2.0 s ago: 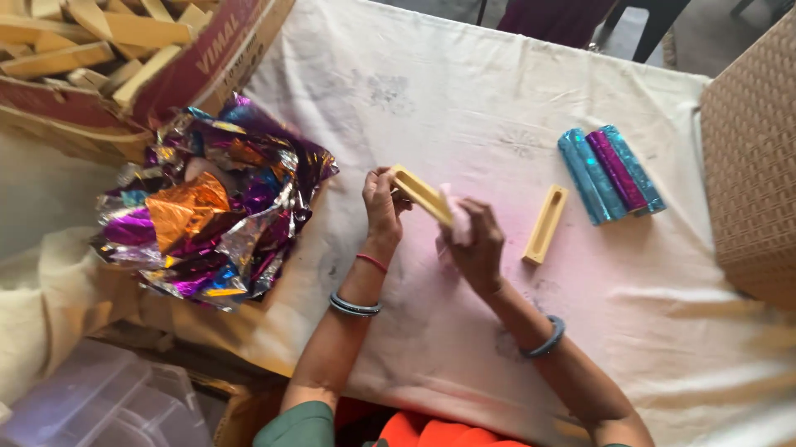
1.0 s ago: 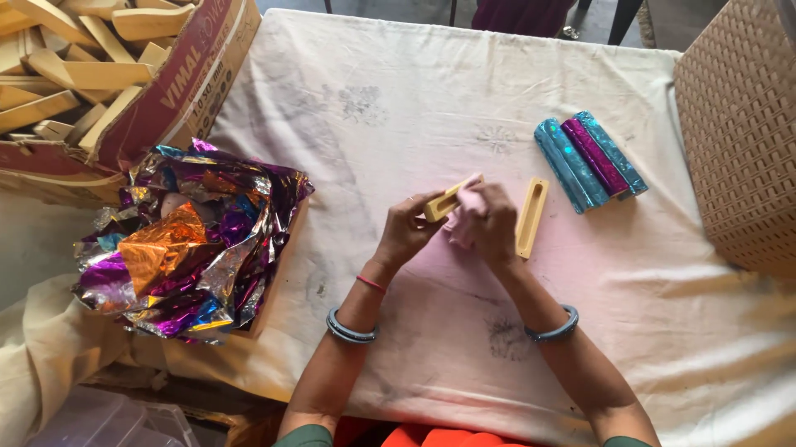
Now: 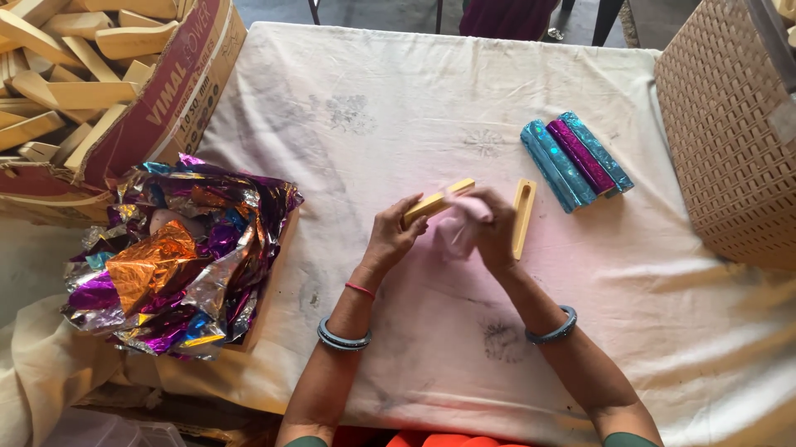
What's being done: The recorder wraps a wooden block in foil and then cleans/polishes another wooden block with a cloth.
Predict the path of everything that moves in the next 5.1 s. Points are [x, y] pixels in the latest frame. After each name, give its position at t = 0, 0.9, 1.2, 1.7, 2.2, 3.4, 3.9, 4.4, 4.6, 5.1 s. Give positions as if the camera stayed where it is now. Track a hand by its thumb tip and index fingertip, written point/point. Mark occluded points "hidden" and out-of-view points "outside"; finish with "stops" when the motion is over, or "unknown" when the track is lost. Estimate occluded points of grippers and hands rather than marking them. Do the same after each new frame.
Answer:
slotted wooden block: [438, 200] [438, 211] [442, 210] [445, 208] [439, 214] [402, 205] [431, 240] [425, 226] [418, 203] [403, 212]
pink cloth: [459, 226] [461, 219] [475, 210] [435, 221] [446, 209] [424, 260] [455, 208] [437, 207] [420, 242] [567, 302]
left hand: [427, 222]/[422, 191] [431, 222]/[425, 197] [428, 229]/[427, 199] [414, 225]/[410, 183] [418, 234]/[414, 183] [392, 192]/[408, 198] [423, 206]/[447, 229] [399, 199]/[435, 198] [384, 193]/[424, 196] [390, 193]/[414, 190]
right hand: [467, 203]/[460, 197] [466, 210]/[474, 185] [489, 196]/[489, 166] [428, 233]/[412, 213] [453, 222]/[440, 204] [422, 248]/[423, 229] [452, 215]/[451, 185] [432, 233]/[424, 210] [412, 266]/[398, 245] [557, 292]/[545, 281]

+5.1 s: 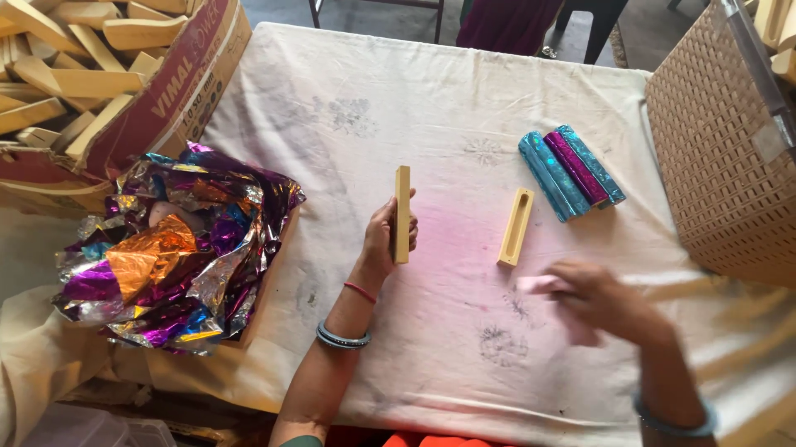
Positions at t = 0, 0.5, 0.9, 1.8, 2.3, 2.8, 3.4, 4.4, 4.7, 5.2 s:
slotted wooden block: [402, 215] [416, 219] [418, 204] [444, 219] [445, 224] [448, 225] [451, 228] [452, 228] [458, 228] [485, 218]
slotted wooden block: [515, 227] [515, 227] [478, 226] hidden hidden hidden hidden hidden [433, 234] [460, 214]
pink cloth: [562, 307] [658, 320] stops
left hand: [390, 195]/[413, 193] [434, 213]/[425, 209] [435, 205]/[404, 179] [454, 218]/[431, 179] [428, 205]/[433, 191] [437, 207]/[438, 191] [413, 209]/[421, 199] [417, 210]/[427, 200] [418, 210]/[426, 199] [460, 225]/[476, 228]
right hand: [552, 297]/[541, 286] [513, 233]/[533, 221] [446, 247]/[457, 220] [469, 234]/[470, 223] [466, 232]/[467, 220] [460, 232]/[457, 217] [439, 222]/[463, 202] [437, 224]/[469, 199] [444, 223]/[463, 195] [478, 211]/[494, 180]

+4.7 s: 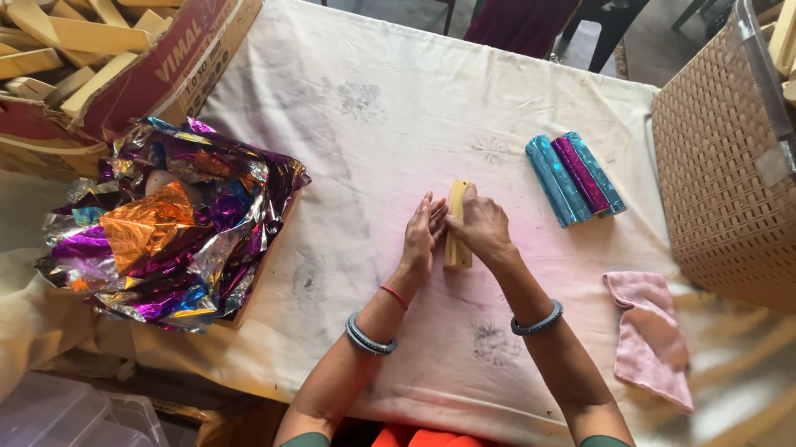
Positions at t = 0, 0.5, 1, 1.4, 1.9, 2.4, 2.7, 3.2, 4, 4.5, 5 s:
slotted wooden block: [461, 223] [491, 215] [496, 220] [497, 219] [498, 233] [488, 234] [480, 233] [490, 217] [508, 198] [508, 198] [513, 204]
slotted wooden block: [451, 227] [478, 211] [488, 216] [489, 216] [501, 239] [491, 242] [483, 241] [491, 226] [505, 207] [505, 207] [511, 212]
left hand: [423, 202]/[430, 192] [465, 220]/[480, 225] [476, 236]/[487, 234] [482, 244]/[480, 239] [462, 243]/[460, 236] [447, 250]/[452, 231] [447, 249]/[447, 233] [448, 243]/[447, 210] [446, 232]/[444, 214] stops
right hand: [448, 217]/[470, 191] [486, 208]/[503, 177] [494, 213]/[495, 197] [491, 218]/[495, 201] [517, 244]/[531, 191] [513, 245]/[501, 220] [512, 248]/[499, 220] [514, 238]/[515, 212] [521, 230]/[532, 202] [522, 230]/[533, 202] [561, 201]/[573, 184]

